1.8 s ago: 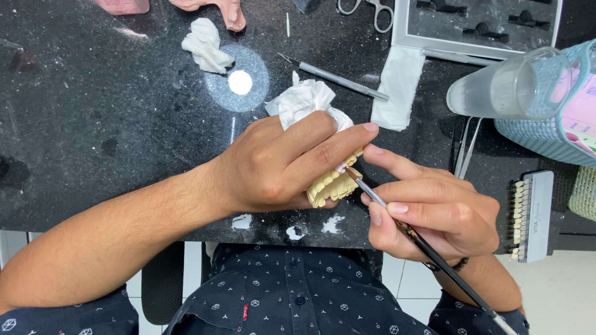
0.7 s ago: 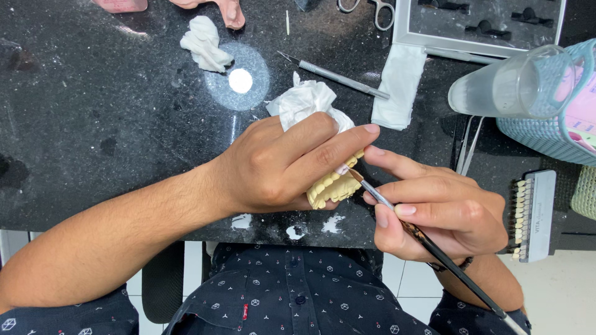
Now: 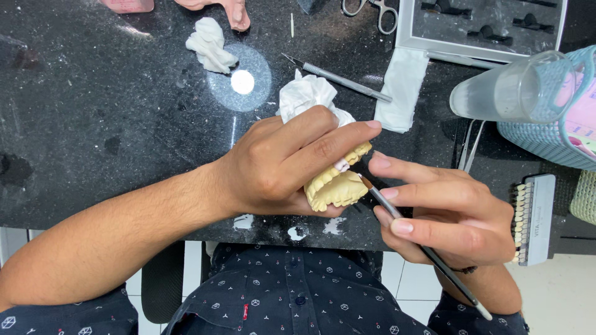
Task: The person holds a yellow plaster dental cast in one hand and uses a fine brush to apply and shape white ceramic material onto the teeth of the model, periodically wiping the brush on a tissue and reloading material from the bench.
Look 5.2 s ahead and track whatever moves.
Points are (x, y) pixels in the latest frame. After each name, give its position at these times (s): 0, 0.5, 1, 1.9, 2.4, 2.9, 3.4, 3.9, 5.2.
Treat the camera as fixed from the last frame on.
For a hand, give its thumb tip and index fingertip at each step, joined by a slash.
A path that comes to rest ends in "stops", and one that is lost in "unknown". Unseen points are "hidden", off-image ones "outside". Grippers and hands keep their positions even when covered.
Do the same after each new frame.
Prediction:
yellow plaster dental cast: (332, 186) (335, 188) (336, 186) (336, 184) (318, 157) (266, 90) (271, 95) (327, 164) (335, 190)
fine black-handled brush: (424, 247) (449, 234) (448, 230) (440, 241) outside (556, 158) (438, 134) (492, 210) (452, 232)
large crumpled white tissue: (308, 99) (314, 101) (315, 99) (316, 98) (294, 58) (308, 58) (311, 64) (303, 70) (322, 102)
left hand: (362, 197)/(374, 122) (358, 204)/(375, 126) (360, 200)/(377, 123) (357, 200)/(377, 125) (354, 180)/(361, 84) (331, 115)/(276, 1) (324, 120)/(280, 7) (349, 184)/(369, 97) (346, 217)/(379, 131)
right hand: (371, 208)/(398, 215) (402, 198)/(425, 191) (396, 191)/(423, 185) (384, 194)/(419, 191) (591, 120)/(591, 120) (513, 102)/(518, 98) (411, 90)/(421, 101) (449, 178)/(466, 163) (390, 193)/(414, 182)

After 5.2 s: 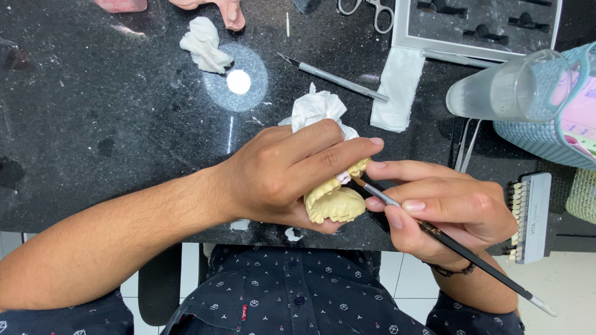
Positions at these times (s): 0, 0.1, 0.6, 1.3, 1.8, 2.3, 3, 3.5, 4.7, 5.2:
fine black-handled brush: (449, 243) (446, 244) (434, 252) (435, 249) (435, 250) (439, 247) (439, 249) (445, 247) (451, 242) (456, 240)
left hand: (343, 224)/(376, 141) (342, 215)/(374, 143) (348, 219)/(370, 144) (348, 213)/(370, 142) (347, 213)/(371, 143) (348, 214)/(374, 144) (347, 213)/(371, 145) (348, 212)/(373, 145) (347, 209)/(374, 141) (347, 207)/(375, 142)
right hand: (387, 202)/(411, 192) (386, 201)/(414, 195) (370, 204)/(405, 198) (371, 200)/(400, 193) (375, 199)/(404, 191) (376, 196)/(402, 190) (376, 198)/(400, 191) (381, 197)/(408, 191) (384, 192)/(408, 184) (389, 190)/(412, 184)

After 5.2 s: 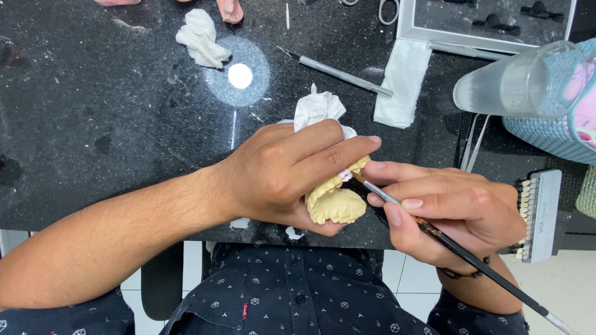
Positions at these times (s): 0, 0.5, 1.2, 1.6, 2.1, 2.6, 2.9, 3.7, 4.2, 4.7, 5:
right hand: (388, 195)/(412, 190) (393, 193)/(418, 192) (392, 193)/(418, 191) (385, 201)/(410, 186) (381, 211)/(395, 184) (386, 200)/(413, 184) (387, 200)/(416, 188) (388, 197)/(410, 182) (399, 192)/(422, 186) (391, 191)/(414, 185) (389, 191)/(414, 184)

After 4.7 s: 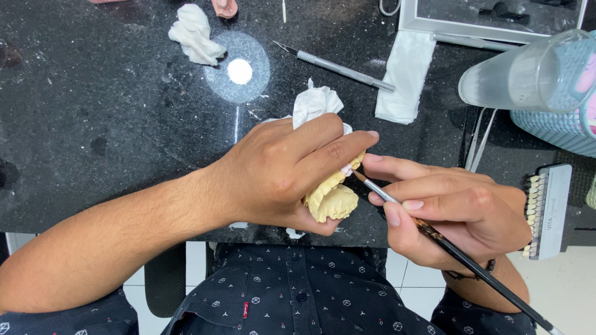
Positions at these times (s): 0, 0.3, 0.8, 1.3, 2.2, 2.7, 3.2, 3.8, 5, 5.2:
yellow plaster dental cast: (330, 195) (330, 193) (329, 194) (329, 194) (328, 196) (328, 196) (328, 198) (327, 199) (328, 199) (321, 203)
fine black-handled brush: (453, 250) (453, 250) (451, 249) (453, 250) (452, 252) (451, 251) (456, 253) (453, 250) (454, 250) (467, 252)
left hand: (339, 213)/(370, 138) (340, 213)/(371, 137) (336, 213)/(369, 137) (338, 211)/(369, 138) (339, 210)/(369, 139) (341, 211)/(369, 141) (341, 217)/(369, 142) (338, 217)/(368, 142) (338, 219)/(368, 141) (341, 238)/(367, 155)
right hand: (389, 194)/(413, 190) (387, 195)/(412, 189) (387, 194)/(412, 189) (387, 196)/(412, 189) (385, 195)/(408, 190) (387, 196)/(410, 189) (389, 196)/(411, 188) (386, 198)/(409, 190) (396, 198)/(417, 186) (406, 201)/(429, 191)

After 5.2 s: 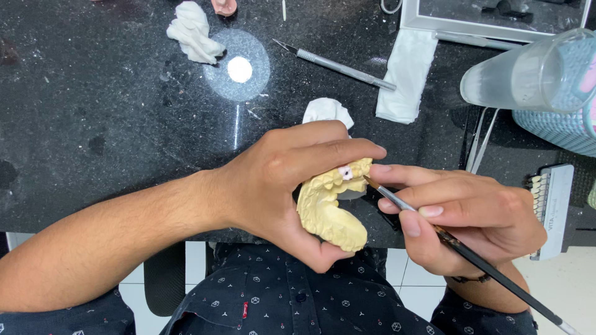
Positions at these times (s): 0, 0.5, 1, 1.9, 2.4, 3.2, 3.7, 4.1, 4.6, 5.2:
yellow plaster dental cast: (322, 205) (323, 206) (324, 207) (322, 207) (321, 207) (322, 210) (316, 208) (288, 125) (235, 68) (245, 82)
fine black-handled brush: (468, 255) (464, 251) (463, 252) (462, 251) (461, 249) (478, 255) (589, 177) outside (475, 164) (487, 176)
large crumpled white tissue: (327, 114) (331, 114) (332, 115) (331, 116) (330, 115) (332, 118) (336, 120) (341, 104) (279, 32) (286, 53)
left hand: (342, 240)/(368, 157) (340, 242)/(372, 161) (344, 244)/(377, 162) (339, 243)/(371, 164) (340, 242)/(371, 162) (338, 247)/(379, 165) (333, 251)/(375, 165) (338, 160)/(317, 63) (300, 93)/(237, 32) (316, 114)/(245, 21)
right hand: (407, 203)/(430, 194) (393, 199)/(416, 188) (391, 201)/(417, 187) (391, 200)/(416, 186) (392, 204)/(418, 184) (420, 204)/(447, 194) outside outside (453, 134)/(463, 130) (467, 127)/(471, 157)

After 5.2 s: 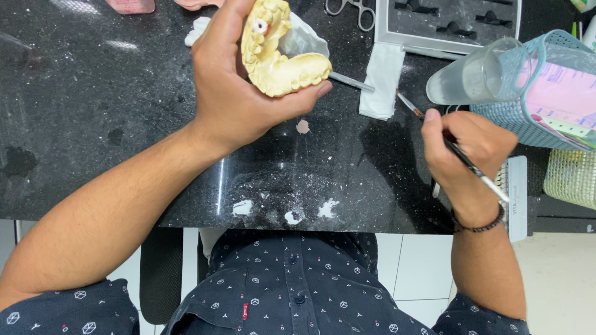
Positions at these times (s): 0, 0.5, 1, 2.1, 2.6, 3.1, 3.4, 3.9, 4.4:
yellow plaster dental cast: (273, 61) (282, 65) (300, 113) (321, 171) stops
fine black-handled brush: (452, 146) (499, 160) (519, 177) (452, 185) (448, 182) (446, 183) stops
large crumpled white tissue: (304, 39) (309, 43) (331, 98) (324, 101) stops
left hand: (322, 87)/(279, 15) (329, 92)/outside (340, 150)/(330, 52) (326, 199)/(369, 126) (327, 199)/(369, 135) stops
right hand: (433, 109)/(438, 133) (469, 144)/(485, 135) (474, 163)/(495, 151) (379, 163)/(398, 154) (373, 164)/(394, 152) (372, 165)/(393, 156) (371, 164)/(393, 156) (373, 167)/(394, 158) (376, 167)/(399, 156)

